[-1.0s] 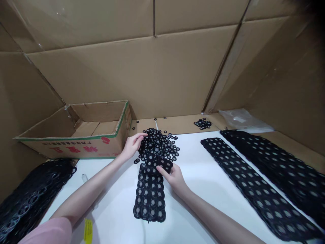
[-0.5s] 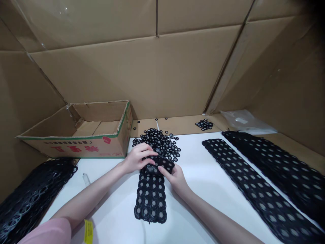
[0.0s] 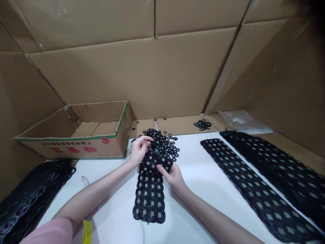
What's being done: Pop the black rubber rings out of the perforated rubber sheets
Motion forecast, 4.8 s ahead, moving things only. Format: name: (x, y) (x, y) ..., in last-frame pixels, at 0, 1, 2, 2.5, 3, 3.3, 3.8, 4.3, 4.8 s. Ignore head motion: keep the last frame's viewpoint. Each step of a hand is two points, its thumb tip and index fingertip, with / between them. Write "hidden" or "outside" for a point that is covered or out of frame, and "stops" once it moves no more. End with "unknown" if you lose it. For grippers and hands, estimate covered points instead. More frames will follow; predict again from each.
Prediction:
left hand: (148, 140)/(152, 140) (178, 143)/(182, 145) (176, 155)/(176, 158) (176, 153)/(175, 159) (174, 144)/(174, 149) (166, 129)/(167, 135) (159, 135)/(161, 137) (162, 125)/(166, 125) (166, 122)/(166, 120)
right hand: (157, 166)/(158, 167) (167, 156)/(167, 159) (167, 158)/(168, 166) (168, 159)/(174, 170) (166, 157)/(171, 167) (164, 159)/(166, 168) (166, 157)/(167, 165) (169, 155)/(167, 156) (167, 155)/(166, 154)

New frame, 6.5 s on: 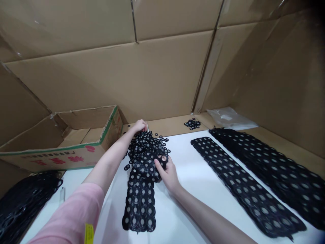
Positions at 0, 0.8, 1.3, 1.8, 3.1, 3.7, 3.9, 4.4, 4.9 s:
left hand: (148, 126)/(147, 124) (134, 128)/(130, 126) unknown
right hand: (157, 159)/(156, 159) (156, 160)/(156, 161) (156, 160)/(156, 162) (155, 161)/(156, 163) (153, 163)/(155, 169) stops

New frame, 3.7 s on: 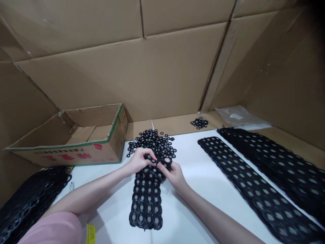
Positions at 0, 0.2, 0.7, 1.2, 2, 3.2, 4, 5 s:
left hand: (156, 164)/(156, 161) (157, 163)/(157, 157) (155, 164)/(156, 158) (155, 164)/(155, 161) (155, 163)/(156, 161) (154, 151)/(153, 150) (133, 125)/(138, 125) (161, 167)/(167, 162)
right hand: (158, 164)/(162, 170) (159, 162)/(161, 167) (159, 162)/(161, 168) (159, 162)/(161, 168) (159, 162)/(161, 168) (155, 165)/(157, 166) (156, 166)/(157, 165) (157, 167)/(163, 172)

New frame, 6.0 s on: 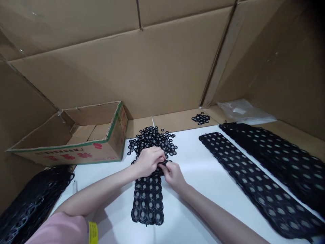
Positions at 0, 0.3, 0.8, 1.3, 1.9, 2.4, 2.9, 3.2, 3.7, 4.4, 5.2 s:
left hand: (163, 157)/(164, 161) (165, 161)/(166, 159) (162, 159)/(163, 159) (161, 159)/(162, 161) (162, 159)/(162, 161) (163, 159)/(163, 161) (164, 161)/(164, 155) (161, 159)/(162, 155) (161, 161)/(158, 157) (164, 164)/(162, 160) (162, 161)/(161, 162)
right hand: (160, 164)/(166, 174) (160, 163)/(164, 172) (158, 164)/(158, 168) (159, 163)/(159, 168) (159, 164)/(159, 168) (160, 163)/(160, 168) (159, 161)/(162, 169) (158, 161)/(162, 170) (158, 162)/(162, 170) (158, 163)/(159, 168) (159, 163)/(159, 168)

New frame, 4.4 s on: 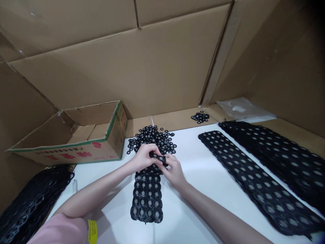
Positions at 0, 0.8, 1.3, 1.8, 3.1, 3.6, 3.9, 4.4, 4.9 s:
left hand: (162, 163)/(160, 158) (161, 159)/(159, 161) (165, 158)/(157, 160) (163, 161)/(161, 158) (161, 159)/(160, 158) (162, 158)/(162, 158) (160, 157)/(163, 157) (156, 164)/(151, 164) (156, 163)/(150, 166)
right hand: (157, 161)/(158, 167) (158, 161)/(157, 166) (157, 161)/(161, 169) (158, 160)/(164, 170) (158, 161)/(162, 170) (158, 161)/(164, 171) (158, 160)/(167, 171) (156, 164)/(165, 174) (157, 163)/(165, 174)

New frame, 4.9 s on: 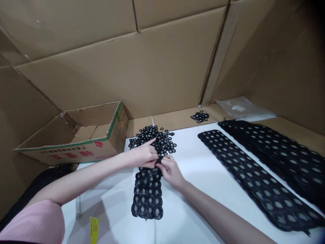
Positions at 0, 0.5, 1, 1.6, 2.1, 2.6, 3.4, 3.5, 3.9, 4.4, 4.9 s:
left hand: (156, 161)/(151, 164) (153, 161)/(152, 166) (153, 161)/(159, 161) (155, 164)/(152, 163) (154, 162)/(151, 164) (156, 159)/(158, 159) (145, 126)/(147, 130) (148, 127)/(151, 128) (147, 133)/(153, 130) (155, 161)/(156, 151) (153, 159)/(151, 157)
right hand: (158, 162)/(166, 172) (158, 163)/(165, 173) (157, 162)/(163, 171) (157, 164)/(164, 173) (158, 163)/(163, 172) (158, 162)/(165, 171) (159, 162)/(162, 171) (159, 159)/(165, 169) (160, 156)/(165, 166) (163, 155)/(165, 162) (159, 158)/(163, 166)

